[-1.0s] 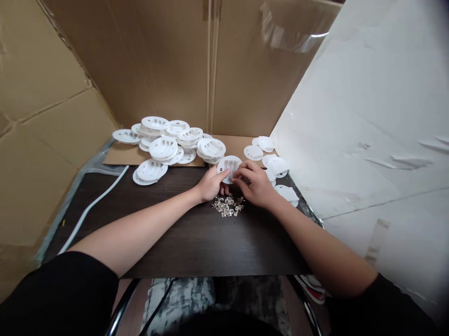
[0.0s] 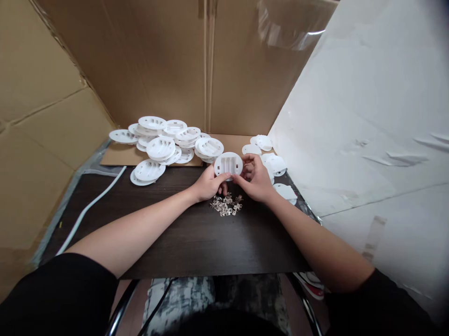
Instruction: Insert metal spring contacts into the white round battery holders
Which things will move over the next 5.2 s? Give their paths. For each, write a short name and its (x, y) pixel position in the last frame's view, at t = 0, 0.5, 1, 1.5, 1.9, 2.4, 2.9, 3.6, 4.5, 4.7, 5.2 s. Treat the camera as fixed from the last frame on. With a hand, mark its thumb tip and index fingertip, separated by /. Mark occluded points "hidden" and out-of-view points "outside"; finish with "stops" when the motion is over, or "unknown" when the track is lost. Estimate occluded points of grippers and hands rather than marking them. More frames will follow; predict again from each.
left hand: (234, 173)/(229, 168) (234, 173)/(230, 166) (230, 176)/(228, 168) (230, 175)/(228, 169) (231, 173)/(227, 166) (232, 173)/(228, 167) (230, 173)/(224, 172) (232, 173)/(223, 176) (233, 173)/(225, 172) (232, 172)/(226, 169) (227, 168)/(223, 166)
right hand: (233, 176)/(240, 164) (230, 176)/(231, 175) (231, 175)/(233, 174) (231, 176)/(231, 172) (230, 175)/(231, 177) (229, 176)/(230, 177) (228, 175)/(232, 178) (229, 175)/(232, 176) (230, 175)/(234, 178) (229, 174)/(234, 179) (230, 193)/(238, 192)

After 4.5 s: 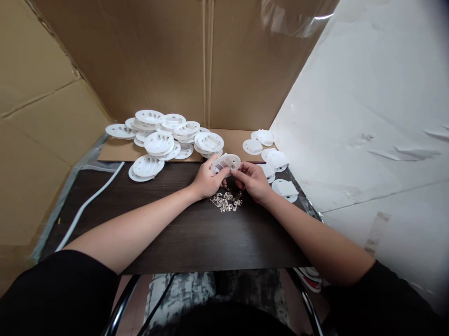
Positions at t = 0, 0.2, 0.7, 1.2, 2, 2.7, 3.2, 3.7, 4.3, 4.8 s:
white round battery holder: (225, 165) (224, 164) (221, 162) (222, 162) (222, 163) (223, 163) (224, 165) (226, 168) (228, 174) (228, 176)
small metal spring contact: hidden hidden hidden (229, 207) (228, 185) (231, 172) (234, 165) stops
left hand: (233, 169)/(225, 168) (232, 168)/(226, 165) (227, 163)/(223, 161) (227, 164)/(223, 160) (224, 165)/(223, 163) (226, 169)/(226, 162) (228, 170)/(227, 162) (228, 171)/(229, 167) (230, 176)/(232, 170) (231, 176)/(233, 170)
right hand: (230, 171)/(235, 174) (230, 170)/(234, 175) (230, 189)/(238, 188) (234, 207)/(232, 209) (230, 187)/(231, 189) (231, 173)/(233, 173) (235, 168)/(235, 167) (239, 168)/(236, 166) (239, 169)/(233, 169) (239, 170)/(233, 170)

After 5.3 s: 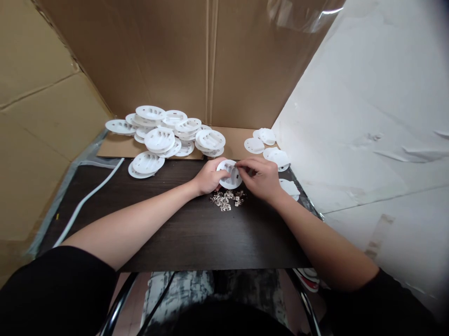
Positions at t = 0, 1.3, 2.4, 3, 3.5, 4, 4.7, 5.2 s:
white round battery holder: (229, 175) (229, 173) (220, 158) (223, 164) (224, 164) (220, 157) (217, 153) (209, 147)
white round battery holder: (210, 138) (210, 138) (210, 138) (220, 143) (236, 173) (236, 173) (228, 165) (227, 165)
small metal spring contact: hidden hidden hidden (232, 182) (238, 161) (241, 167) (233, 167) (235, 166)
left hand: (232, 174)/(233, 170) (231, 171)/(233, 167) (220, 161)/(218, 150) (222, 165)/(227, 153) (226, 167)/(230, 163) (224, 168)/(225, 155) (228, 173)/(221, 149) (225, 169)/(215, 141)
right hand: (240, 168)/(234, 168) (235, 179)/(231, 181) (238, 185)/(229, 185) (234, 183)/(233, 185) (241, 160)/(242, 162) (243, 169)/(243, 170) (236, 166)/(237, 166) (244, 163)/(239, 158)

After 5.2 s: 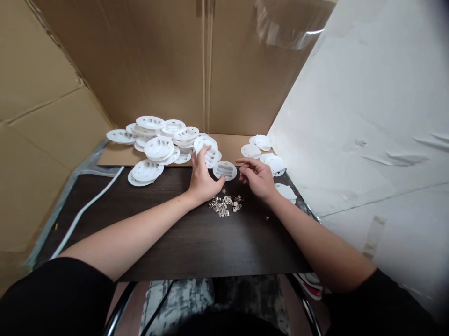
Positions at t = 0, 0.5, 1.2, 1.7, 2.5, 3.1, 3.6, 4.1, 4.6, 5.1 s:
white round battery holder: (207, 154) (211, 155) (204, 154) (205, 154) (213, 156) (224, 171) (223, 171) (224, 173) (224, 174) (226, 180)
white round battery holder: (225, 171) (225, 171) (225, 170) (224, 171) (228, 160) stops
small metal spring contact: (232, 172) (234, 171) (237, 167) (236, 166) (234, 166) (239, 162) (233, 167) stops
left hand: (223, 175)/(213, 149) (225, 175)/(214, 148) (219, 172)/(207, 150) (218, 172)/(209, 150) (222, 175)/(217, 154) (232, 176)/(228, 172) (232, 173)/(230, 172) (231, 173)/(231, 172) (231, 176)/(228, 177) (232, 182)/(224, 184)
right hand: (241, 169)/(236, 164) (236, 168)/(237, 168) (238, 164)/(239, 167) (239, 163)/(239, 166) (237, 165)/(236, 167) (242, 161)/(241, 162) (235, 167)/(235, 168) (233, 169)/(233, 171) (236, 170)/(236, 175) (238, 169)/(237, 172)

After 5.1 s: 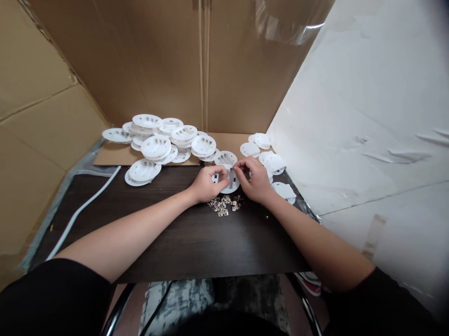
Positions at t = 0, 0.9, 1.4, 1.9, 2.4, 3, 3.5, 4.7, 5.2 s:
left hand: (231, 181)/(223, 183) (230, 179)/(220, 182) (230, 178)/(224, 164) (233, 173)/(229, 166) (231, 175)/(228, 172) (230, 175)/(226, 175) (232, 182)/(226, 178) (224, 180)/(227, 169) (224, 177)/(228, 174)
right hand: (237, 168)/(236, 171) (236, 176)/(230, 174) (236, 178)/(236, 181) (234, 175)/(235, 172) (231, 178)/(234, 171) (230, 176)/(234, 170) (229, 174)/(233, 177) stops

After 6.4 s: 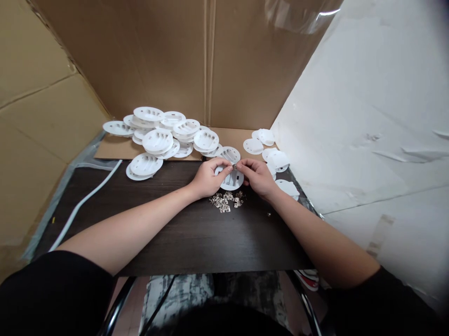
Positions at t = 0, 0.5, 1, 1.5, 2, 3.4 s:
left hand: (234, 168)/(234, 169) (234, 168)/(233, 169) (230, 166)/(229, 161) (230, 166)/(229, 162) (229, 165)/(228, 161) (232, 171)/(225, 173)
right hand: (235, 164)/(237, 171) (236, 163)/(238, 170) (240, 166)/(241, 170) (238, 169)/(239, 171) (240, 173)/(235, 171) (231, 175)/(232, 168)

